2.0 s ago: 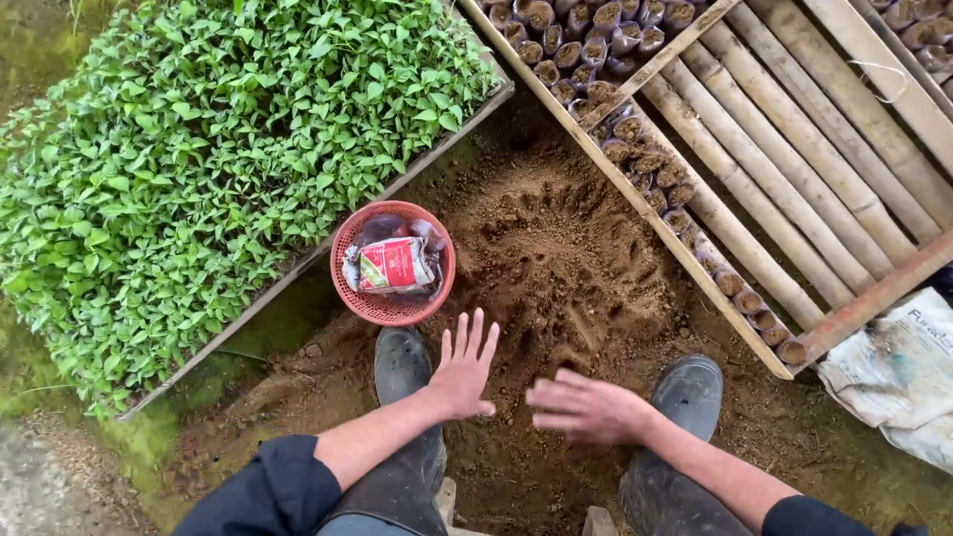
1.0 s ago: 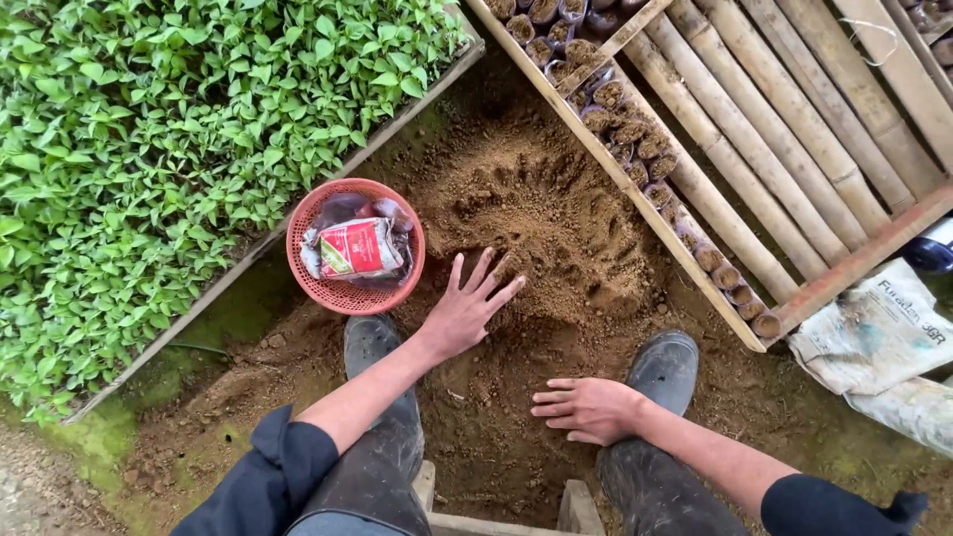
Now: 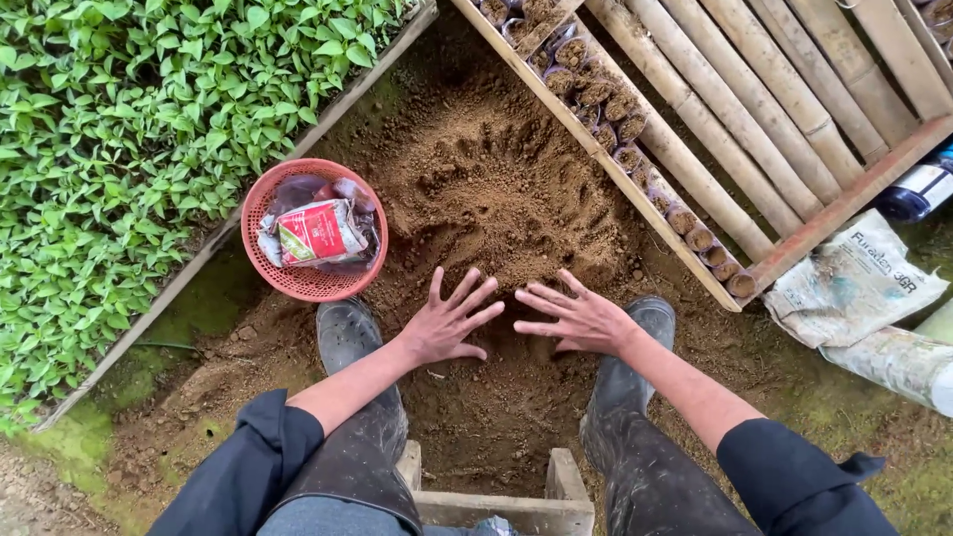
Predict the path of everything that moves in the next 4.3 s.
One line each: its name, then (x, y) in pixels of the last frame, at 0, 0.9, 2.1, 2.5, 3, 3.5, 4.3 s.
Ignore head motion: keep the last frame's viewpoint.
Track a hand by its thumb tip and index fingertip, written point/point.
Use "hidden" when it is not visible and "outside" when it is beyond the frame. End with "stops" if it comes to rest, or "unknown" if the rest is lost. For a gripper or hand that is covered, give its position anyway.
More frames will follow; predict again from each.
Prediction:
left hand: (487, 358)/(506, 304) (485, 381)/(506, 317) (480, 303)/(455, 243) (483, 285)/(500, 264) (350, 199)/(346, 188) (289, 191)/(304, 192) (283, 201)/(283, 201)
right hand: (556, 353)/(510, 330) (550, 376)/(507, 338) (515, 307)/(494, 265) (518, 266)/(507, 254) (507, 288)/(500, 273) (504, 291)/(493, 281) (507, 288)/(499, 283)

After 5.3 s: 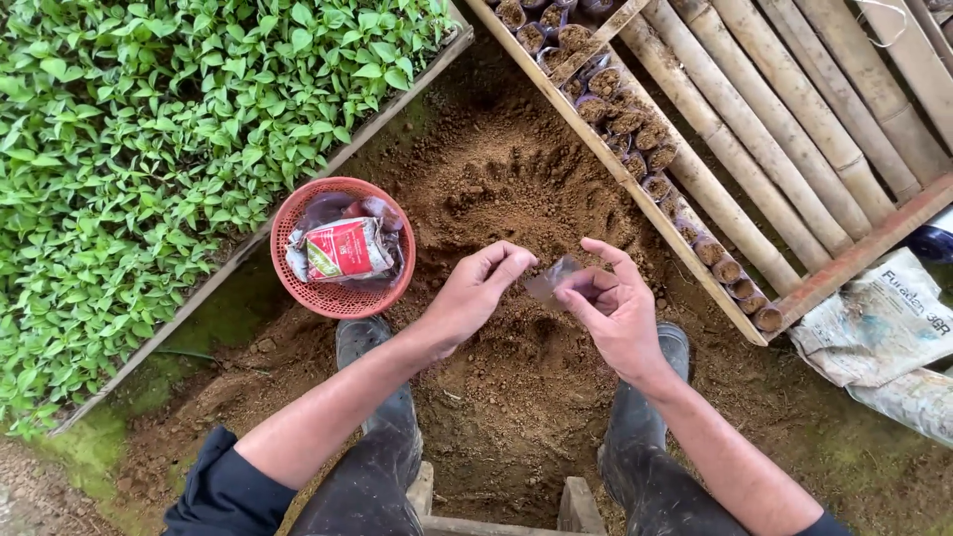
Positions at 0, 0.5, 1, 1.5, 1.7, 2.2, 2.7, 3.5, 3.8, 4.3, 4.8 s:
left hand: (527, 253)/(538, 266) (541, 284)/(548, 289) (539, 268)/(546, 276) (532, 280)/(534, 252) (510, 251)/(516, 230) (524, 264)/(530, 240) (533, 271)/(539, 256) (533, 273)/(524, 245) (544, 280)/(538, 255) (542, 271)/(529, 241) (553, 284)/(532, 237)
right hand: (563, 295)/(587, 240) (558, 305)/(571, 251) (564, 296)/(573, 253) (566, 296)/(576, 254) (569, 293)/(582, 252) (566, 295)/(579, 254) (563, 296)/(574, 258) (553, 299)/(574, 254) (547, 299)/(560, 259) (572, 285)/(589, 249) (553, 296)/(587, 250)

